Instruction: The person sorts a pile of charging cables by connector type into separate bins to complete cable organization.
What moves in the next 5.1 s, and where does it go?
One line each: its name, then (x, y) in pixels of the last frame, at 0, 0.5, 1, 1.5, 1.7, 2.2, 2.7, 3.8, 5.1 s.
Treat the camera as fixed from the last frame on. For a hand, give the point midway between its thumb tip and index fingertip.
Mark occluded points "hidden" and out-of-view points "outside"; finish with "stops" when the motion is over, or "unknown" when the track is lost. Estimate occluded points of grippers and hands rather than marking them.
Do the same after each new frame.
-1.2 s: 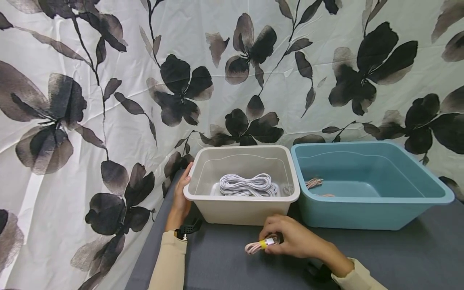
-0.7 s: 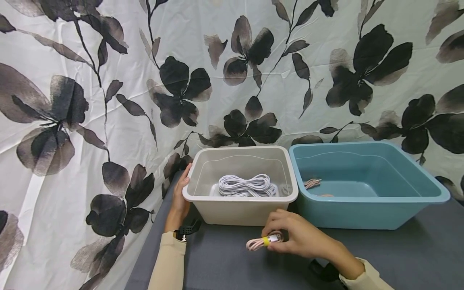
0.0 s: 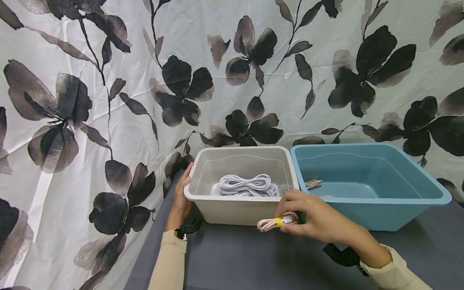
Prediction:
coiled pink cable with yellow tie: (277, 222) (288, 196) (296, 175) (303, 158) (306, 152) (310, 145) (314, 144) (317, 153) (317, 191)
right hand: (283, 227) (295, 200) (305, 179) (310, 160) (313, 155) (318, 147) (322, 147) (325, 154) (325, 165)

